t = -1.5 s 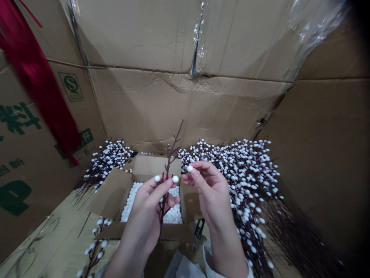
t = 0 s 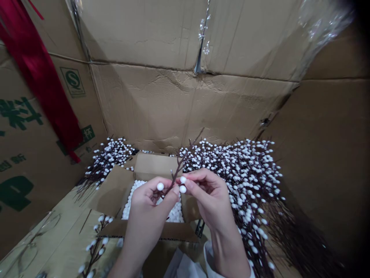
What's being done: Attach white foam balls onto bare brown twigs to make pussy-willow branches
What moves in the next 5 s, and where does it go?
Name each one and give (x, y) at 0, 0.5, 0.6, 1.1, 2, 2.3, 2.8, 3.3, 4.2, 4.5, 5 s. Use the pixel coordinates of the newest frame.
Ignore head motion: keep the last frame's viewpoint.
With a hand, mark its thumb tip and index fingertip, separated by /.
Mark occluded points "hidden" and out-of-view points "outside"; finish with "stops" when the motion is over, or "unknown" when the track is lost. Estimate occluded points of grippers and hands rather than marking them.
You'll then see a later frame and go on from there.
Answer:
white foam ball: (183, 180) (181, 180) (181, 179) (182, 179) (185, 185) (185, 183) (181, 184) (183, 189) (166, 200) (167, 197) (168, 196)
left hand: (179, 187)/(180, 194) (178, 185)/(178, 191) (179, 186)/(179, 193) (180, 187)/(181, 193) (179, 189)/(181, 197) (181, 188)/(183, 194) (176, 180)/(176, 202) (177, 186)/(177, 196) (177, 185)/(172, 205) stops
right hand: (183, 179)/(184, 179) (181, 180)/(182, 179) (181, 181)/(183, 180) (182, 180)/(184, 181) (183, 190)/(191, 187) (185, 187)/(190, 185) (165, 186)/(163, 193) unknown

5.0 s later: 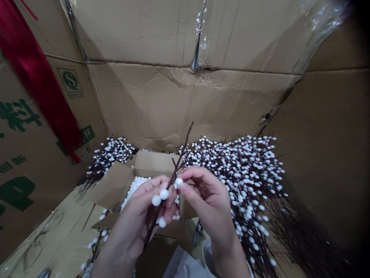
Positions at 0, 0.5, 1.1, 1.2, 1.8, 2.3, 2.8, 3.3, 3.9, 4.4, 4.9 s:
brown twig with white buds: (169, 185) (169, 186) (171, 188) (172, 188) (171, 183) (170, 182) (167, 183) (165, 184) (163, 188) (165, 191) (168, 193)
white foam ball: (164, 194) (164, 195) (166, 196) (167, 196) (175, 194) (177, 188) (172, 198) hidden hidden hidden hidden
white foam ball: (179, 182) (178, 184) (178, 186) (178, 186) (168, 178) (167, 175) (161, 184) (159, 183) hidden hidden hidden
white foam ball: hidden hidden hidden hidden (193, 174) (186, 181) (185, 175) (184, 174) (179, 176) (180, 179) (182, 182)
left hand: (174, 183)/(168, 201) (175, 183)/(168, 201) (177, 182)/(167, 203) (176, 182)/(168, 203) (179, 180)/(170, 195) (179, 180)/(167, 170) (174, 184)/(170, 187) (173, 180)/(173, 182) (169, 180)/(170, 188) (172, 183)/(174, 190) (176, 184)/(179, 190)
right hand: (178, 182)/(180, 182) (177, 183)/(177, 183) (177, 186)/(174, 187) (176, 187)/(175, 189) (191, 171)/(194, 169) (183, 180)/(187, 178) (182, 176)/(190, 172) (180, 174)/(187, 168) (176, 177)/(181, 174) (178, 181)/(181, 178) (180, 183)/(182, 182)

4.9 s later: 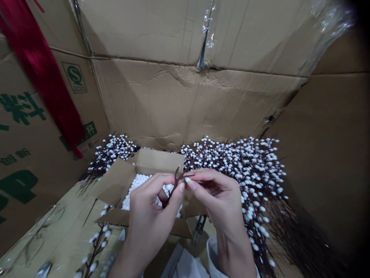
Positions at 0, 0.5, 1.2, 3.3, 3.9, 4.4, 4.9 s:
brown twig with white buds: (172, 191) (173, 191) (174, 193) (171, 199) (174, 202) (168, 204) (170, 204)
white foam ball: (187, 180) (187, 181) (188, 183) (180, 204) (185, 198) stops
left hand: (180, 182)/(183, 188) (179, 183)/(183, 190) (181, 185)/(186, 191) (179, 180)/(181, 198) (184, 181)/(184, 194) (180, 181)/(181, 194) (178, 182)/(183, 200)
right hand: (185, 182)/(187, 180) (185, 184)/(186, 182) (187, 186)/(188, 184) (165, 182)/(163, 189) (185, 183)/(179, 183) (182, 186)/(178, 194) (184, 187)/(179, 198)

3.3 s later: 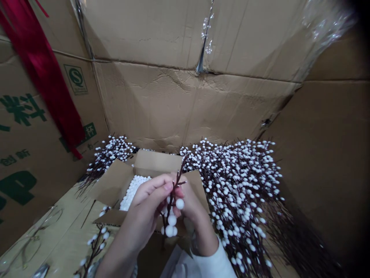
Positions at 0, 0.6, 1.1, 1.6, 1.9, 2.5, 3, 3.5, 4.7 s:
brown twig with white buds: (171, 199) (174, 202) (167, 204) (170, 204) (170, 204) (172, 206) (173, 208) (179, 208) (174, 207)
white foam ball: (172, 220) (177, 218) (170, 217) (172, 216) (172, 216) (175, 218) (176, 220) (178, 226) (173, 222)
white foam ball: (180, 204) (185, 198) (183, 199) (185, 201) (185, 201) (187, 203) (188, 204) (192, 210) (188, 206)
white foam ball: hidden (185, 183) (182, 187) (182, 188) (182, 188) (183, 190) (184, 191) (191, 194) (188, 193)
left hand: (179, 181)/(180, 198) (183, 181)/(183, 195) (179, 182)/(180, 195) (178, 183)/(182, 200) (178, 184)/(182, 199) (181, 186)/(186, 202) (183, 187)/(185, 206) (192, 189)/(184, 206) (190, 184)/(181, 204)
right hand: (164, 183)/(162, 191) (185, 184)/(179, 184) (181, 187)/(177, 194) (183, 187)/(178, 198) (182, 188)/(179, 202) (184, 189)/(181, 201) (184, 192)/(179, 203) (190, 178)/(191, 173) (186, 187)/(186, 182)

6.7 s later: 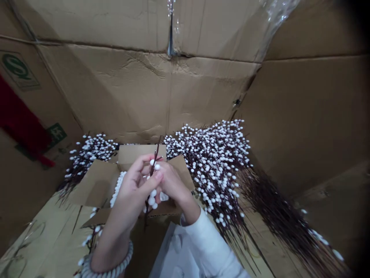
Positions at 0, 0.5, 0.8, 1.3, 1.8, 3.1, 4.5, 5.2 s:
brown twig with white buds: (151, 182) (149, 182) (147, 186) (148, 186) (149, 189) (149, 193) (147, 193) (144, 196)
white foam ball: hidden (175, 154) (174, 154) (168, 156) (164, 158) (158, 161) (158, 164) (158, 173)
white foam ball: hidden (171, 151) (173, 150) (167, 148) (165, 151) (159, 153) (167, 155) (161, 163)
left hand: (164, 169)/(160, 162) (164, 166)/(156, 162) (147, 157)/(155, 167) (156, 166)/(157, 172) (157, 166)/(158, 172) (154, 167)/(161, 169) (154, 166)/(157, 175) (162, 169)/(160, 183)
right hand: (148, 177)/(150, 181) (173, 154)/(177, 152) (174, 153)/(177, 150) (167, 156)/(172, 149) (163, 158)/(166, 155) (158, 161)/(160, 159) (170, 152)/(170, 157) (160, 165)/(159, 161)

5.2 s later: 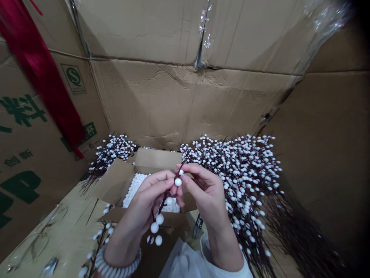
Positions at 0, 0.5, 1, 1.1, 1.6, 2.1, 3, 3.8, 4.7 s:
brown twig with white buds: (162, 205) (160, 207) (161, 206) (161, 206) (161, 206) (161, 206) (198, 248) (242, 192) hidden
white foam ball: (178, 182) (177, 187) (176, 185) (176, 185) (178, 187) (177, 185) (203, 194) hidden hidden
white foam ball: (181, 172) (181, 176) (179, 175) (179, 175) (178, 177) (177, 178) (193, 190) hidden hidden
left hand: (182, 180)/(179, 193) (179, 183)/(176, 196) (179, 183)/(175, 195) (179, 183)/(177, 195) (181, 182)/(177, 196) (182, 180)/(179, 192) (202, 200)/(204, 206) (168, 245)/(173, 258) (126, 270)/(131, 263)
right hand: (180, 175)/(179, 170) (180, 177)/(183, 175) (178, 177)/(182, 176) (178, 177)/(182, 177) (177, 179)/(182, 180) (177, 181)/(178, 180) outside (249, 205)/(251, 199) outside

